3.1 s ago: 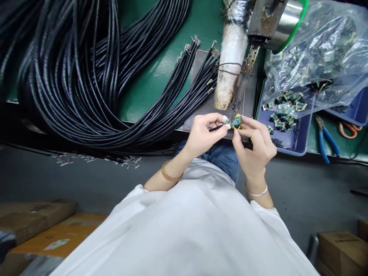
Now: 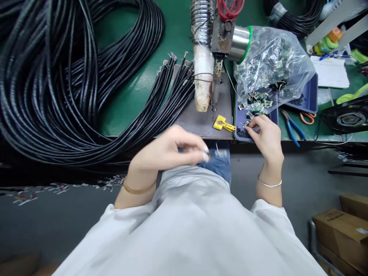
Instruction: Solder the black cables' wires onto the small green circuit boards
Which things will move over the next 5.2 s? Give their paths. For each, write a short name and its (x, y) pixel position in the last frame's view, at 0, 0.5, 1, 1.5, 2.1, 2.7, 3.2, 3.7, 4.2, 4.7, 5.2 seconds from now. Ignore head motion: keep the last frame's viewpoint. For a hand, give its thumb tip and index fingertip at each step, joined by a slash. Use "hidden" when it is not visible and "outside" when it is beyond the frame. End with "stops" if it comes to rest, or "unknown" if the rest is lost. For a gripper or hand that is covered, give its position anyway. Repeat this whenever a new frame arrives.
black cable with stripped wires: (202, 153) (200, 143) (202, 137) (205, 135) (203, 137) (202, 132) (202, 128) (199, 128) (201, 129) (200, 129) (202, 135)
small green circuit board: (247, 125) (245, 128) (216, 139) (225, 129) (221, 127) (221, 124) (216, 121) (217, 119) (216, 121) (215, 121) (218, 128)
thin silver solder wire: (231, 83) (235, 109) (218, 117) (221, 113) (220, 115) (219, 115) (222, 111) (219, 112) (220, 111) (219, 111) (219, 114)
left hand: (208, 152)/(206, 156) (209, 147)/(206, 147) (215, 141)/(211, 143) (214, 134)/(213, 138) (216, 136)/(216, 135) (213, 132)/(209, 134) (214, 124)/(213, 128) (211, 124)/(213, 127) (213, 127)/(213, 127) (212, 126)/(212, 129) (213, 134)/(212, 135)
right hand: (248, 128)/(249, 129) (247, 128)/(253, 133) (223, 138)/(226, 141) (229, 133)/(232, 136) (223, 136)/(223, 134) (223, 133)/(224, 133) (220, 133)/(219, 135) (218, 132)/(218, 135) (219, 130)/(219, 133) (218, 133)/(217, 134) (222, 128)/(226, 130)

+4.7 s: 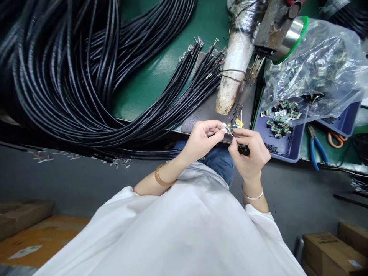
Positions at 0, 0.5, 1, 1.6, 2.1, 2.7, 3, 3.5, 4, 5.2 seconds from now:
black cable with stripped wires: (215, 132) (215, 139) (213, 143) (215, 145) (214, 145) (213, 145) (213, 146) (213, 146) (214, 144) (215, 136)
small green circuit board: (234, 126) (234, 135) (230, 141) (231, 146) (237, 143) (233, 141) (231, 144) (232, 148) (234, 147) (234, 134)
thin silver solder wire: (241, 117) (240, 120) (239, 123) (245, 116) (253, 112) (251, 114) (244, 119) (246, 117) (248, 114) (241, 117)
left hand: (228, 131)/(228, 134) (228, 140)/(227, 140) (228, 145)/(225, 143) (229, 149)/(226, 147) (229, 150)/(227, 147) (227, 146)/(223, 147) (230, 147)/(227, 146) (230, 150)/(224, 149) (229, 147)/(224, 150) (227, 139)/(224, 142)
right hand: (234, 140)/(233, 142) (240, 136)/(243, 138) (235, 143)/(234, 139) (233, 147)/(229, 146) (245, 146)/(242, 138) (234, 149)/(231, 136) (231, 147)/(230, 147) (236, 144)/(233, 139) (241, 142)/(237, 135) (234, 140)/(235, 142)

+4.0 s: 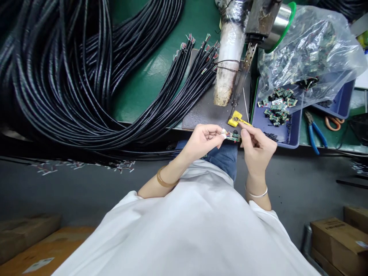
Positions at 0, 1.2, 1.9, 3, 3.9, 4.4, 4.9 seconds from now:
black cable with stripped wires: (215, 136) (216, 129) (216, 120) (214, 121) (216, 123) (216, 122) (214, 129)
small green circuit board: (235, 137) (234, 125) (235, 116) (234, 118) (235, 121) (235, 119) (235, 126)
left hand: (230, 138)/(226, 141) (228, 130)/(225, 134) (231, 120)/(228, 123) (229, 122)/(226, 125) (229, 124)/(225, 127) (229, 123)/(227, 124) (227, 133)/(226, 133)
right hand: (242, 132)/(237, 126) (235, 131)/(235, 132) (236, 125)/(237, 127) (235, 125)/(236, 129) (234, 127)/(237, 131) (235, 126)/(237, 133) (242, 127)/(239, 125)

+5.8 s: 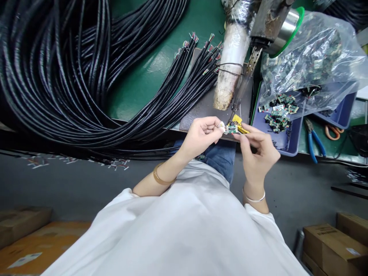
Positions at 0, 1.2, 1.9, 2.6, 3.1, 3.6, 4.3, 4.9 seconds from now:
black cable with stripped wires: (213, 130) (215, 131) (210, 139) (210, 141) (211, 142) (211, 135) stops
small green circuit board: (232, 129) (235, 130) (229, 138) (227, 140) (225, 140) (225, 137) (227, 139) (229, 138)
thin silver solder wire: (240, 112) hidden (236, 123) (244, 115) (242, 116) (247, 115) (246, 115) (243, 115)
left hand: (226, 132)/(222, 135) (229, 133)/(225, 134) (229, 141)/(223, 137) (224, 146)/(223, 142) (224, 146)/(221, 144) (224, 137)/(220, 135) (224, 142)/(220, 140) (224, 136)/(220, 136)
right hand: (241, 137)/(243, 136) (238, 130)/(240, 132) (236, 143)/(232, 135) (231, 140)/(226, 136) (227, 143)/(222, 135) (230, 143)/(225, 133) (231, 141)/(226, 134) (228, 147)/(223, 137)

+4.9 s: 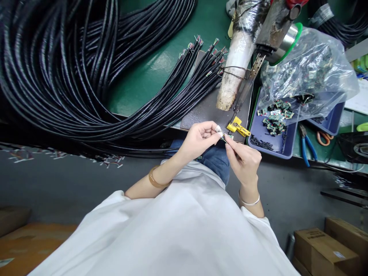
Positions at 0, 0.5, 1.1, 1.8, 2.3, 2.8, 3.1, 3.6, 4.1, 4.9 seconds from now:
black cable with stripped wires: (212, 134) (211, 136) (214, 127) (213, 129) (214, 127) (212, 132) (213, 131) (215, 124) (215, 126) (212, 130)
small green circuit board: (229, 138) (228, 135) (234, 127) (233, 128) (234, 126) (232, 130) (232, 129) (235, 126) (234, 126) (232, 129)
thin silver solder wire: (243, 116) (241, 116) (246, 107) (246, 106) (244, 109) (241, 113) hidden hidden hidden (243, 109)
left hand: (224, 136)/(220, 136) (224, 133)/(223, 134) (226, 125)/(225, 127) (225, 127)/(223, 128) (226, 126)/(225, 127) (224, 130)/(225, 131) (225, 129)/(227, 133) (227, 125)/(229, 128) (226, 126)/(227, 131) (224, 130)/(225, 132)
right hand: (227, 147)/(223, 137) (235, 137)/(238, 139) (234, 133)/(235, 135) (233, 137)/(233, 139) (234, 135)/(236, 138) (234, 135)/(236, 138) (234, 134)/(233, 136) (234, 133)/(234, 135) (233, 131)/(234, 135) (235, 133)/(235, 136)

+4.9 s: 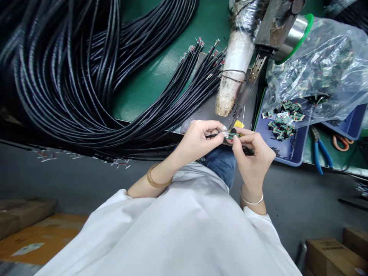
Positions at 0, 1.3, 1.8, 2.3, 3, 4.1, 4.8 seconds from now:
black cable with stripped wires: (212, 136) (213, 140) (213, 139) (212, 182) (210, 147) (209, 146) (213, 133)
small green circuit board: (232, 135) (234, 134) (233, 137) (230, 191) (227, 144) (230, 140) (236, 127)
thin silver solder wire: (244, 113) (249, 106) (247, 110) (283, 128) (262, 119) (242, 130) (240, 120)
left hand: (225, 135)/(226, 138) (223, 135)/(228, 133) (222, 139)/(224, 131) (217, 186)/(208, 190) (223, 150)/(220, 153) (222, 144)/(223, 148) (226, 133)/(227, 132)
right hand: (236, 139)/(236, 143) (234, 140)/(233, 145) (236, 139)/(235, 143) (344, 191)/(310, 162) (269, 146)/(272, 145) (254, 151)/(259, 146) (235, 136)/(235, 140)

